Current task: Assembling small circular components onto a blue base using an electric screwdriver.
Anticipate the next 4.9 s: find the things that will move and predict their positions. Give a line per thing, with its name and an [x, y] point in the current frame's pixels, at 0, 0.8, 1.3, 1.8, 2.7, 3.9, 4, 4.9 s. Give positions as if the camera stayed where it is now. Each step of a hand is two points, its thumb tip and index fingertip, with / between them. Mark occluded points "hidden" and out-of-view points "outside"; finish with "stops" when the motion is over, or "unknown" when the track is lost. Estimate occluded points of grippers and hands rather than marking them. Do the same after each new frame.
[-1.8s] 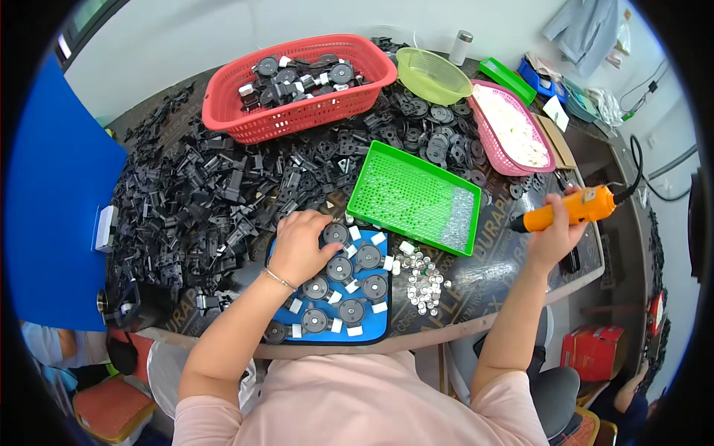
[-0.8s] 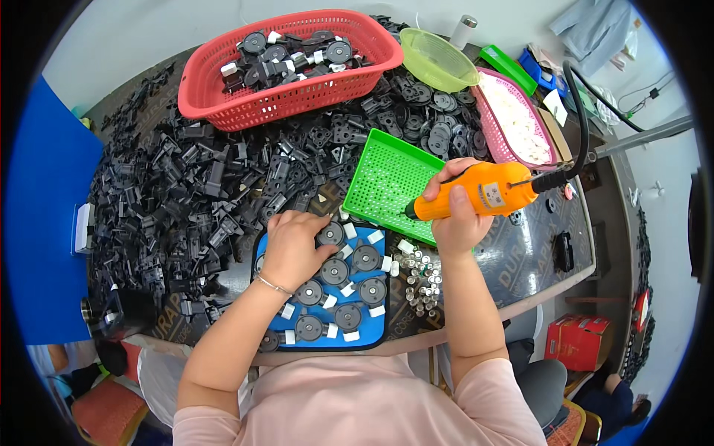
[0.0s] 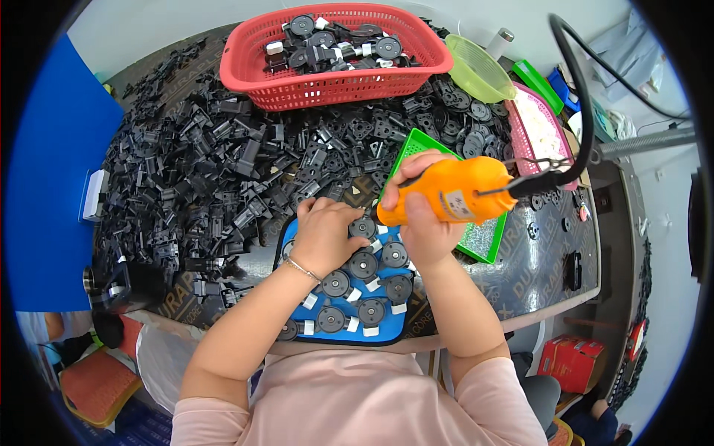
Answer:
orange electric screwdriver: [448, 193] [516, 187] [497, 180] [516, 191] [432, 207] [488, 179] [494, 179] [410, 194]
right hand: [398, 191]/[410, 166] [493, 180]/[492, 158] [472, 171]/[474, 155] [508, 183]/[495, 160] [384, 214]/[390, 194] [465, 173]/[462, 159] [468, 170]/[464, 157] [362, 202]/[367, 184]

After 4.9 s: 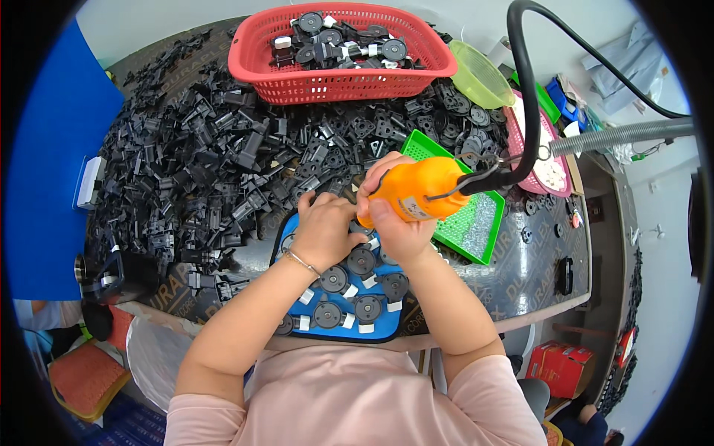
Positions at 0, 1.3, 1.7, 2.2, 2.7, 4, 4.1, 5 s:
orange electric screwdriver: [415, 192] [504, 197] [536, 224] [490, 249] [485, 242] [510, 246] [493, 242] [535, 217]
left hand: [359, 237]/[359, 214] [385, 269]/[395, 242] [385, 268]/[393, 242] unknown
right hand: [368, 198]/[373, 180] [484, 189]/[479, 175] [525, 223]/[509, 193] [448, 255]/[450, 228] [447, 248]/[444, 224] [486, 254]/[474, 218] [452, 247]/[451, 217] [515, 210]/[516, 192]

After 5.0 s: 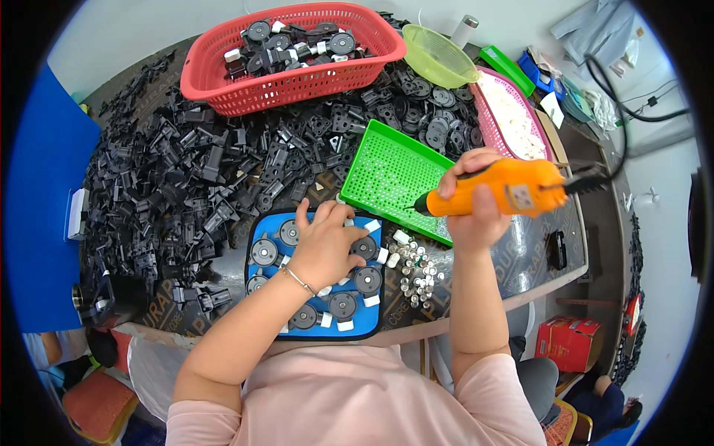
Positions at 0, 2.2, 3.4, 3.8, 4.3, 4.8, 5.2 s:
orange electric screwdriver: [499, 190] [422, 238] [491, 191] [502, 272] [456, 273] [482, 273] [498, 290]
right hand: [473, 185]/[474, 166] [370, 264]/[369, 226] [472, 187]/[466, 171] [496, 290]/[471, 243] [410, 289]/[411, 251] [467, 290]/[442, 247] [488, 311]/[463, 259]

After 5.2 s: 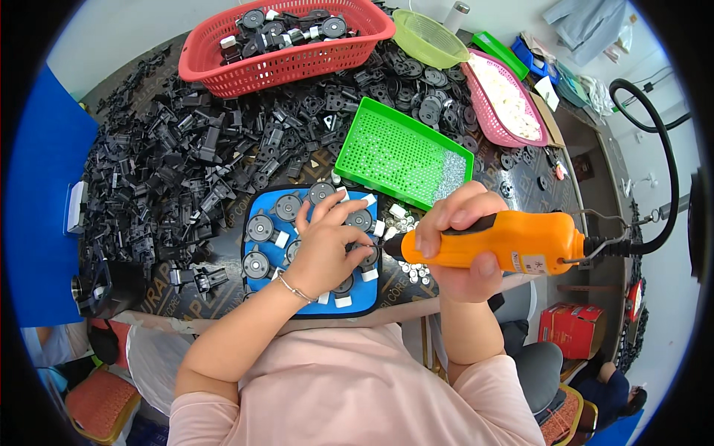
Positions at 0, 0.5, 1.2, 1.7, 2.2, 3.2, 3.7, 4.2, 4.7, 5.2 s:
orange electric screwdriver: [495, 242] [497, 250] [492, 250] [495, 251] [455, 229] [508, 220] [498, 169] [490, 161] [505, 219] [441, 244]
left hand: [366, 259]/[366, 250] [362, 253]/[359, 254] [366, 253]/[360, 251] [368, 255]/[364, 250] [367, 272]/[360, 248] stops
right hand: [487, 262]/[458, 214] [491, 275]/[460, 221] [480, 272]/[450, 222] [486, 273]/[460, 220] [404, 240]/[409, 209] [490, 223]/[474, 189] [476, 156]/[485, 144] [473, 150]/[472, 139] [508, 232]/[478, 194] [385, 263]/[385, 226]

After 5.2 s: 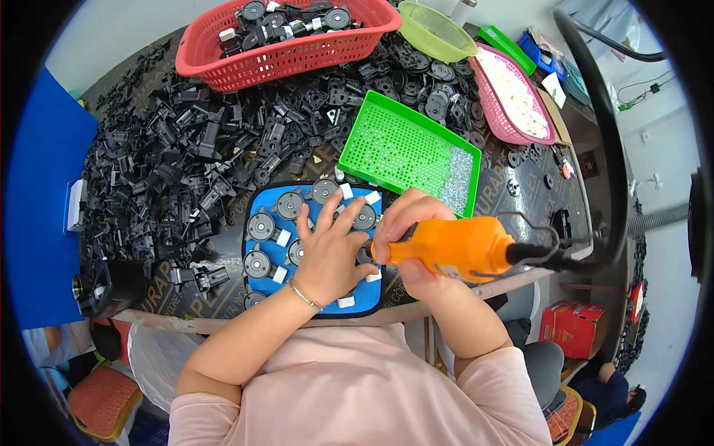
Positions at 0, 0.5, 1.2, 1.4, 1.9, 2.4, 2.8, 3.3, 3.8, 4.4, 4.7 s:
orange electric screwdriver: [448, 249] [534, 210] [504, 168] [506, 167] [482, 270] [456, 272] [537, 216] [506, 168] [510, 168] [438, 284] [429, 283]
right hand: [391, 268]/[390, 228] [529, 218]/[512, 177] [486, 158]/[485, 144] [480, 154]/[487, 144] [440, 292]/[429, 248] [394, 294]/[397, 258] [535, 226]/[510, 185] [480, 157]/[486, 147] [492, 153]/[489, 140] [391, 322]/[384, 261] [376, 310]/[373, 262]

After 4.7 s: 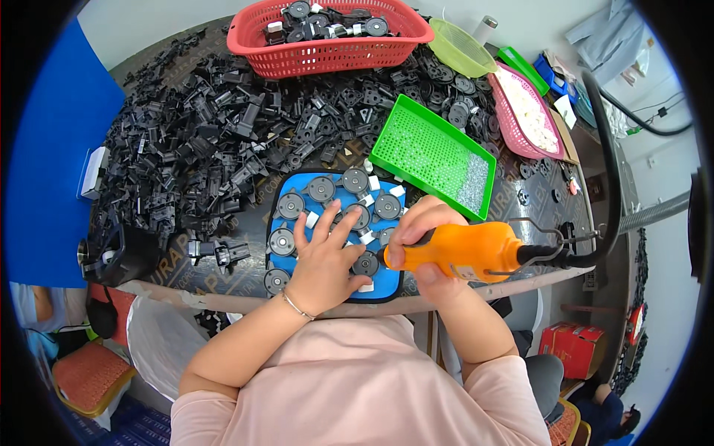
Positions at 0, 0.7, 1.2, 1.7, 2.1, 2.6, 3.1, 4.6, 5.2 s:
orange electric screwdriver: [457, 251] [529, 214] [511, 161] [510, 160] [535, 171] [471, 253] [449, 253] [508, 147] [543, 186]
right hand: [411, 272]/[406, 234] [535, 227]/[506, 189] [498, 148]/[496, 139] [498, 147]/[495, 139] [529, 159]/[520, 145] [430, 279]/[417, 237] [404, 289]/[395, 241] [496, 134]/[490, 127] [559, 185]/[534, 161]

